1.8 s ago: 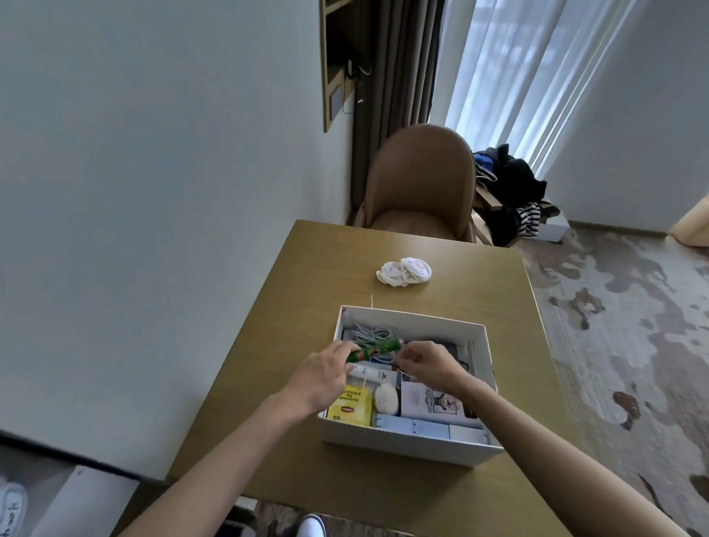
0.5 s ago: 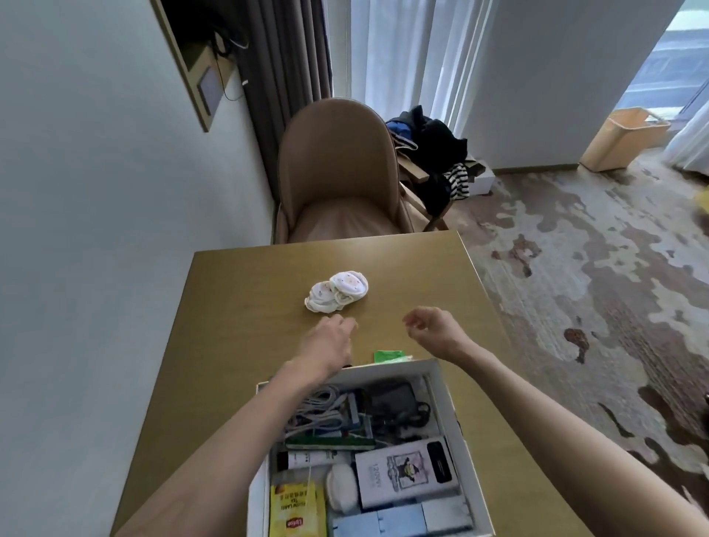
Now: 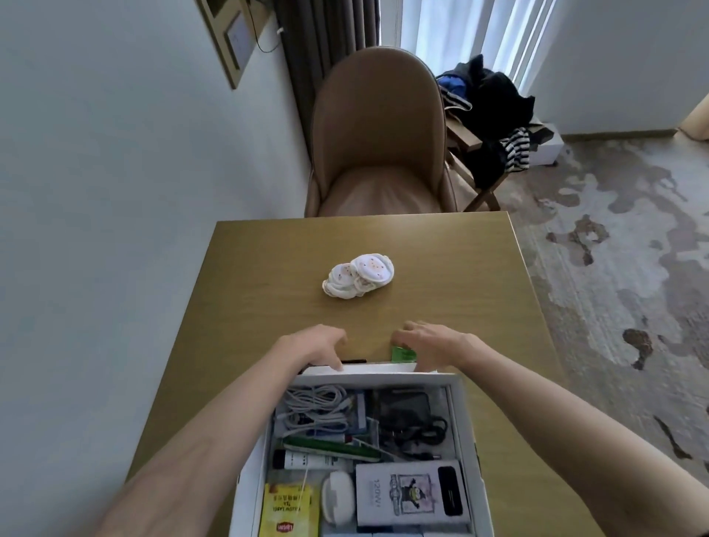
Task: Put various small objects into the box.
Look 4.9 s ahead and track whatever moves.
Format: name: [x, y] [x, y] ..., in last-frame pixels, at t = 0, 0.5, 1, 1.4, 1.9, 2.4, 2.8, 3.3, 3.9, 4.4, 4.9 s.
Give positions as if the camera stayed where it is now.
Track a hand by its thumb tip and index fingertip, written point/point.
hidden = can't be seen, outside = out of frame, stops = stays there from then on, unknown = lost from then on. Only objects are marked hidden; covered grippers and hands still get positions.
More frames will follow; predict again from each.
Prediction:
long white flat case: [371, 368] [376, 343] [382, 335] [375, 324] [389, 324] [364, 330] stops
green sachet: [402, 353] [417, 346] [424, 332] [430, 323] [437, 319] [331, 345] [247, 408] [232, 405] [373, 455] [431, 528] [310, 494]
black key with keychain: hidden [303, 369] [303, 365] [300, 349] [278, 305] [272, 322] [237, 349] [278, 371] [323, 395] [365, 397] [367, 405]
left hand: [339, 368]/[343, 343] [327, 372]/[330, 342] [322, 349]/[322, 338] [308, 334]/[312, 323] [258, 291]/[264, 285] [236, 313]/[241, 310] [197, 344]/[197, 341] [250, 393]/[266, 375] [322, 416]/[329, 398] [364, 413]/[355, 405] [258, 445]/[269, 443]
right hand: [413, 367]/[399, 342] [420, 346]/[418, 324] [435, 336]/[420, 311] [431, 337]/[429, 321] [442, 329]/[443, 319] [354, 335]/[351, 330] [267, 393]/[249, 395] [245, 388]/[246, 384] [385, 452]/[384, 447] [446, 529]/[442, 522] [315, 486]/[308, 473]

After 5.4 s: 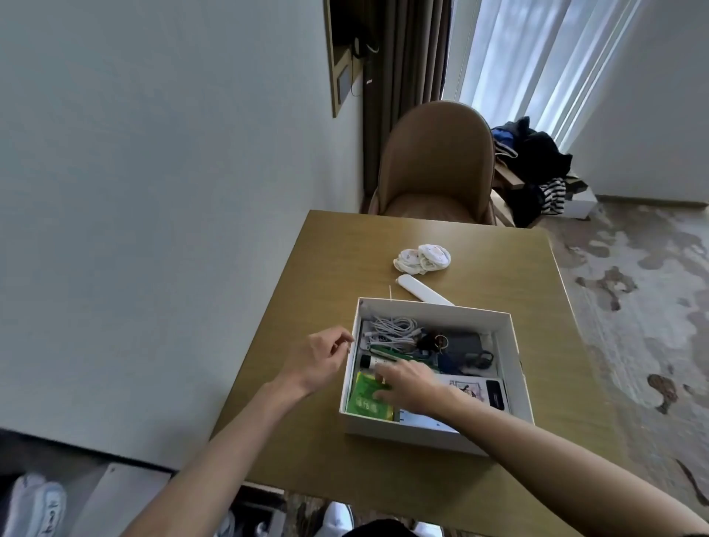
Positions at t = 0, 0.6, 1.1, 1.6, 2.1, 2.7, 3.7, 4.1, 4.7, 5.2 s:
long white flat case: [427, 292] [427, 292] [427, 292] [427, 292] [427, 292] [427, 292] [427, 292] [427, 292] [453, 267] [461, 268]
black pencil: [400, 298] [400, 298] [400, 298] [397, 301] [379, 273] [380, 325] [407, 370] [400, 366] stops
small red and white toothpaste tube: [416, 308] [416, 308] [416, 308] [415, 311] [426, 269] [417, 346] [421, 358] stops
left hand: [348, 343]/[354, 341] [382, 308]/[389, 309] [377, 286]/[380, 286] [381, 302]/[379, 300] [365, 291]/[372, 289] [357, 340]/[363, 333] [404, 339]/[407, 338] [372, 270]/[377, 269] [405, 256]/[408, 248] [422, 272]/[425, 259]
right hand: [374, 392]/[379, 380] [451, 310]/[439, 307] [439, 297]/[436, 287] [426, 309]/[427, 309] [433, 282]/[430, 280] [418, 345]/[415, 346] [454, 309]/[447, 306] [431, 288]/[436, 284] [461, 282]/[468, 282] [466, 280]/[473, 283]

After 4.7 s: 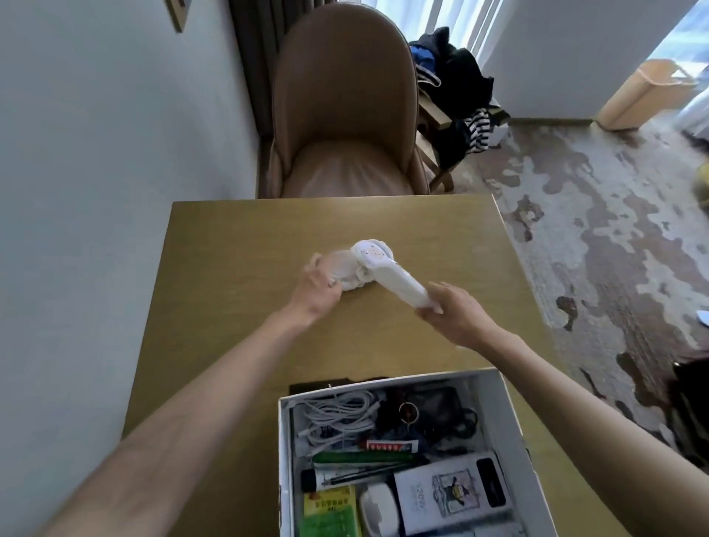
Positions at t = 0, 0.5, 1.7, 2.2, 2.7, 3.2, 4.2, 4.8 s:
long white flat case: [405, 287] [418, 295] [397, 468] [417, 534] [420, 515] stops
white baby sock: [347, 270] [329, 274] [253, 425] [343, 430] [427, 450] [419, 457] stops
white baby sock with pink dots: [373, 254] [373, 254] [373, 254] [373, 254] [373, 254] [373, 254] [354, 318] [363, 300]
black comb: [332, 384] [332, 384] hidden hidden hidden hidden [348, 370] [309, 323]
left hand: [336, 279]/[338, 261] [361, 287]/[361, 266] [271, 488]/[261, 467] [375, 497]/[361, 466] [459, 485]/[426, 452] [325, 327]/[333, 324] [330, 372]/[327, 358] [293, 335]/[297, 332]
right hand: [419, 310]/[429, 306] [431, 314]/[441, 318] [384, 488]/[390, 497] outside/[424, 522] [504, 432]/[491, 425] [399, 325]/[391, 315] [373, 324]/[360, 293] [363, 298]/[360, 292]

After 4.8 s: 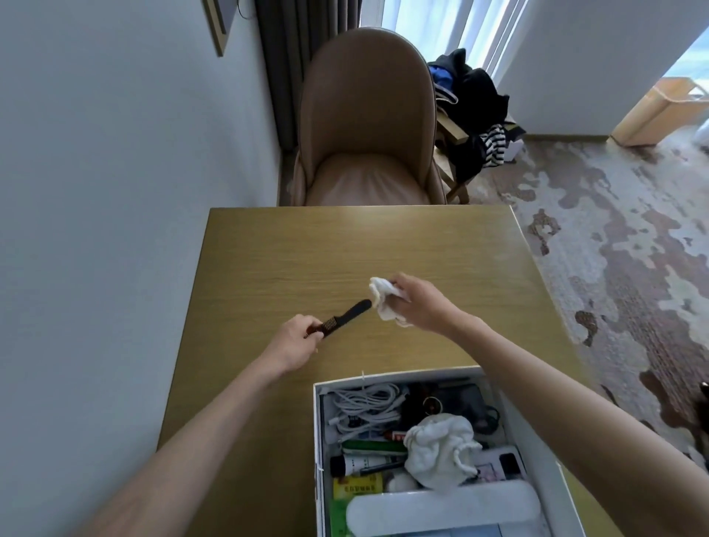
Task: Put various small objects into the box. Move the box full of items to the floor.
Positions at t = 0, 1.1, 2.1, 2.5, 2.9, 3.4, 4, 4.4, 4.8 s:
white cardboard box: [432, 465] [432, 465] [415, 445] [408, 447] [449, 486] [476, 485] [574, 447] [702, 413] [666, 322]
white baby sock with pink dots: [388, 300] [455, 462] [479, 419] stops
black comb: [336, 321] [429, 487] [451, 521] stops
left hand: [322, 331]/[325, 329] [414, 513]/[415, 510] [332, 424]/[327, 372] [320, 470]/[295, 428] [353, 525]/[334, 479] [380, 501]/[367, 473] [529, 501]/[502, 465] [668, 459]/[619, 420] [633, 341]/[603, 318]
right hand: [389, 297]/[386, 292] [501, 495]/[471, 466] [509, 401]/[502, 361] [545, 458]/[537, 449] [578, 486]/[591, 498] [610, 504]/[612, 497] outside outside outside

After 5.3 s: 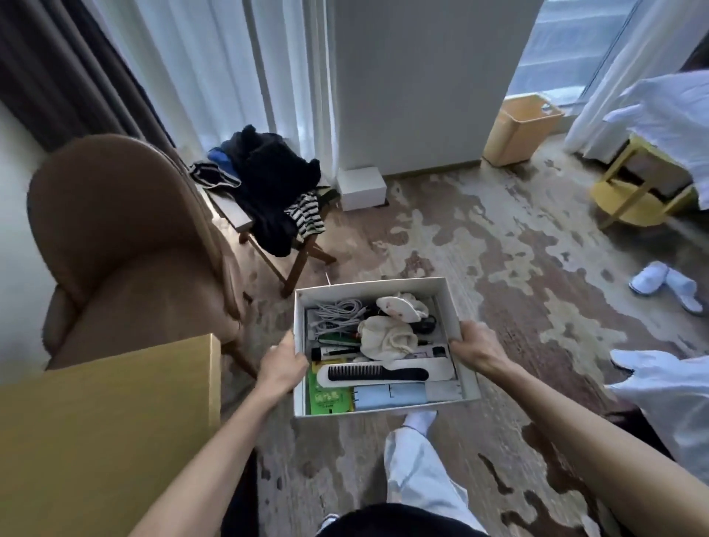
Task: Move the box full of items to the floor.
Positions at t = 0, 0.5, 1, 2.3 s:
white cardboard box: [382, 348] [416, 216] [408, 131] [367, 155]
left hand: [298, 353]/[296, 333] [361, 219]/[359, 213] [367, 133]/[362, 128] [343, 157]/[339, 158]
right hand: [458, 345]/[459, 350] [468, 212]/[469, 213] [445, 130]/[447, 128] [389, 152]/[392, 155]

